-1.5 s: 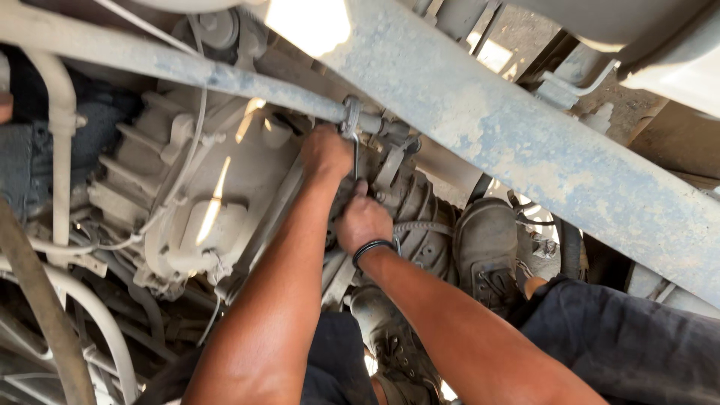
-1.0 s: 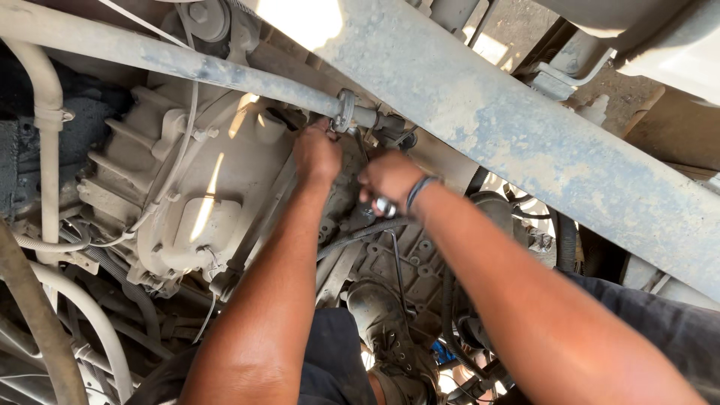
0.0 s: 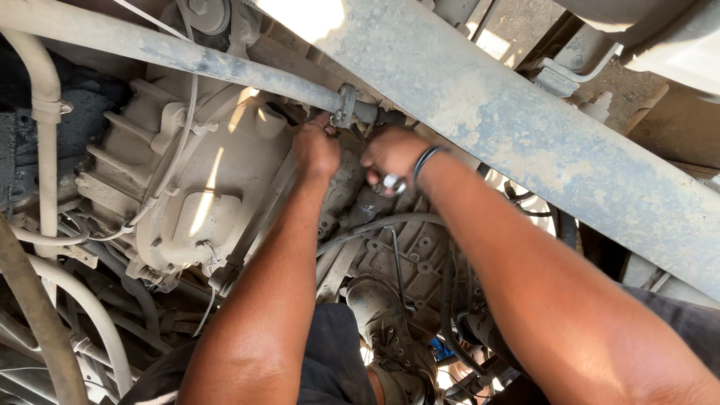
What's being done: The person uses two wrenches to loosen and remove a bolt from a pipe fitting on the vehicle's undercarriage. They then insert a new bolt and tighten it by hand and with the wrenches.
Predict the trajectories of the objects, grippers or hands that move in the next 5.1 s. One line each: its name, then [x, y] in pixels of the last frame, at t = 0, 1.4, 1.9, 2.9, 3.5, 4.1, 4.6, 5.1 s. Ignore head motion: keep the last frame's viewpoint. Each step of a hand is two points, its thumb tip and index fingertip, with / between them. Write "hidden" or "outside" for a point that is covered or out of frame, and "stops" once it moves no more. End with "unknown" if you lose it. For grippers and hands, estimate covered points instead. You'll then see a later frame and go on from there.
offset ring wrench: [376, 159] [370, 165] [353, 172] [374, 177] [357, 173] [381, 158] [354, 174] [368, 175]
left hand: [327, 138]/[328, 116] [335, 138]/[334, 119] [343, 130]/[335, 122] [338, 138]/[331, 115] [339, 133]/[332, 120] [330, 136]/[334, 115] [345, 131]/[341, 123] [341, 133]/[335, 117]
right hand: [359, 167]/[365, 174] [359, 177]/[367, 179] [348, 187]/[355, 171] [360, 189]/[360, 173] [355, 188]/[369, 166] [368, 162]/[369, 175] [349, 198]/[365, 165] [363, 192]/[360, 175]

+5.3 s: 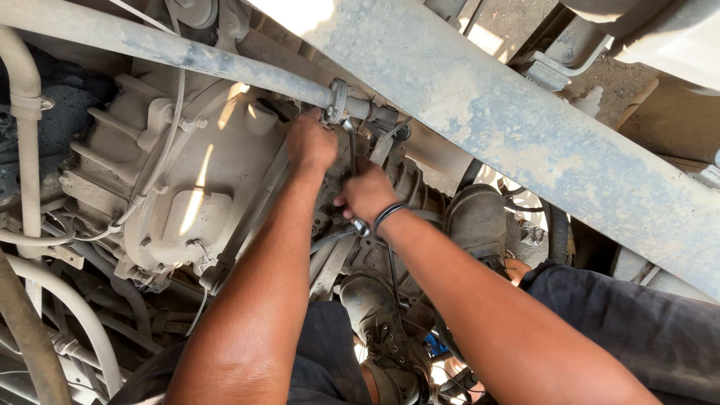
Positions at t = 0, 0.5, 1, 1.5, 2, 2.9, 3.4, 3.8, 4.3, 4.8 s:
offset ring wrench: [354, 173] [361, 153] [354, 169] [367, 145] [368, 151] [366, 145] [381, 135] [348, 169] [360, 163] [370, 138]
left hand: [325, 130]/[319, 109] [319, 130]/[319, 108] [321, 123]/[323, 110] [317, 133]/[320, 107] [319, 130]/[322, 109] [318, 133]/[320, 110] [316, 136]/[320, 108] [331, 128]/[324, 123] [321, 129]/[321, 109] [318, 136]/[320, 110]
right hand: [349, 181]/[344, 172] [348, 165]/[355, 171] [349, 177]/[353, 178] [353, 141]/[363, 158] [360, 149]/[370, 161] [358, 144]/[358, 153] [368, 128]/[365, 136] [345, 183]/[356, 163] [354, 160]/[351, 167] [360, 133]/[363, 138]

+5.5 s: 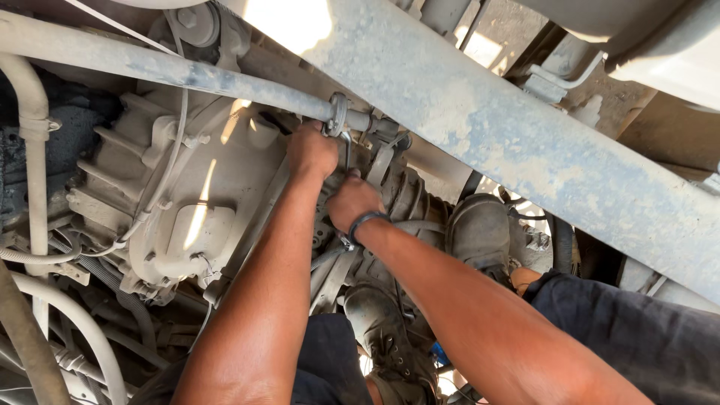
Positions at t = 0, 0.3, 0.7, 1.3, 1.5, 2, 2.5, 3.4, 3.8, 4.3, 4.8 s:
offset ring wrench: [347, 183] [359, 175] [353, 178] [359, 178] [376, 159] [373, 149] [373, 172] [350, 180] [366, 176] [374, 161] [354, 177]
right hand: [341, 194]/[350, 184] [347, 182]/[342, 184] [344, 185]/[350, 184] [354, 186]/[353, 186] [364, 160]/[366, 169] [365, 141]/[365, 152] [360, 173]/[361, 178] [346, 198]/[357, 181] [353, 194]/[366, 178] [361, 158]/[368, 175] [356, 194]/[367, 180]

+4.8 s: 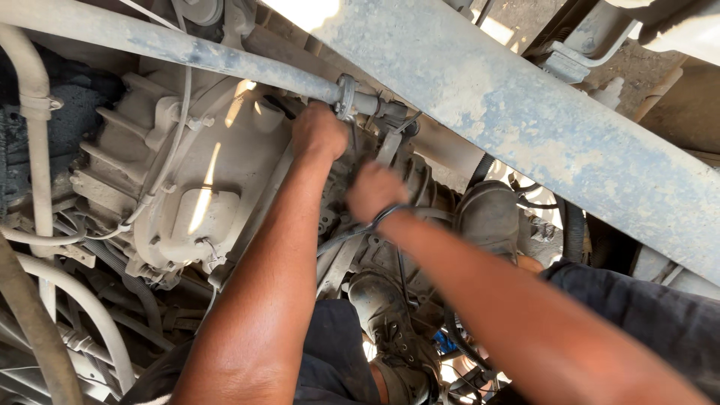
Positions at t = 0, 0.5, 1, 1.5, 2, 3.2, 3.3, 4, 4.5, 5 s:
offset ring wrench: [358, 166] [358, 168] [365, 167] [376, 170] [395, 222] [379, 271] stops
right hand: [359, 184]/[371, 170] [356, 182]/[366, 174] [358, 179]/[358, 189] [363, 187]/[368, 198] [391, 240]/[388, 237] [348, 114]/[336, 118] [346, 113]/[334, 115] [349, 116]/[346, 112] stops

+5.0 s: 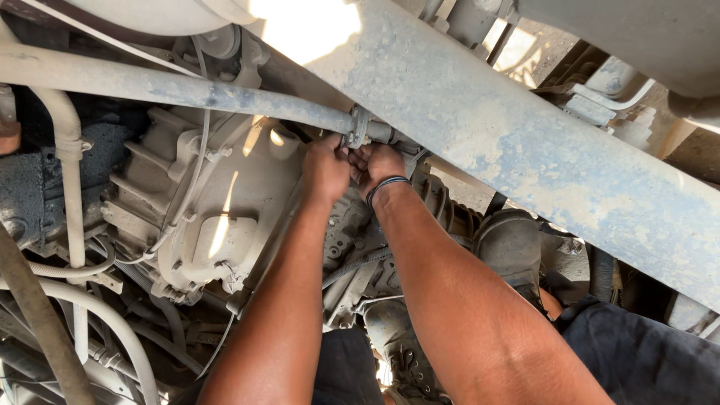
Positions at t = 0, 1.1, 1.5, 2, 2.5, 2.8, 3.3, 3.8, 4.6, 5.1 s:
open-end wrench: hidden hidden hidden hidden hidden [335, 140] [323, 143] [291, 138] [382, 344] outside
short steel bolt: [353, 142] [353, 142] [353, 142] [353, 142] [353, 142] [349, 140] [335, 146] [347, 170] [403, 287] hidden
small hex nut: hidden hidden hidden hidden hidden hidden [364, 208] [387, 212] [443, 376] hidden
left hand: [343, 147]/[347, 139] [346, 146]/[352, 142] [345, 147]/[351, 145] [344, 149]/[349, 146] [342, 153]/[349, 143] [340, 147]/[341, 138] [337, 141]/[337, 137] [302, 133]/[304, 131] [375, 267]/[382, 275] outside
right hand: [365, 146]/[357, 141] [369, 144]/[363, 136] [369, 144]/[360, 140] [369, 146]/[361, 140] [376, 143]/[367, 140] [376, 167]/[367, 164] [372, 200]/[367, 203] [395, 204]/[390, 205] [445, 321]/[426, 313] unknown

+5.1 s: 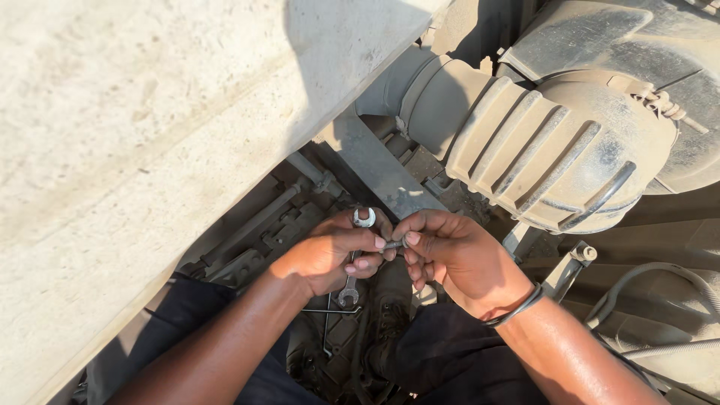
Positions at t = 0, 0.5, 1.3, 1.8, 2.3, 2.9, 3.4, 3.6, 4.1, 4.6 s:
open-end wrench: [357, 256] [366, 243] [345, 225] [331, 225] [328, 218] [326, 213] [327, 206] [323, 204] [331, 208] [335, 209]
short steel bolt: [390, 244] [401, 233] [383, 218] [374, 219] [372, 209] [366, 214] [363, 211] [365, 208] [364, 208] [368, 199]
small hex nut: [405, 241] [416, 230] [393, 217] [403, 208] [386, 206] [381, 206] [377, 206] [375, 206] [372, 207] [376, 199]
left hand: [378, 241]/[381, 237] [394, 229]/[396, 223] [373, 218]/[369, 214] [359, 218]/[359, 212] [358, 210]/[356, 208] [358, 216]/[355, 213] [356, 211]/[355, 212] [354, 209]/[353, 207] [356, 205]/[363, 214] [358, 205]/[360, 201]
right hand: [410, 233]/[399, 237] [419, 228]/[418, 226] [380, 229]/[382, 210] [395, 218]/[391, 211] [388, 219]/[387, 197] [375, 202]/[388, 226] [367, 214]/[386, 204] [366, 217]/[382, 203] [363, 218]/[378, 203] [369, 203]/[386, 208]

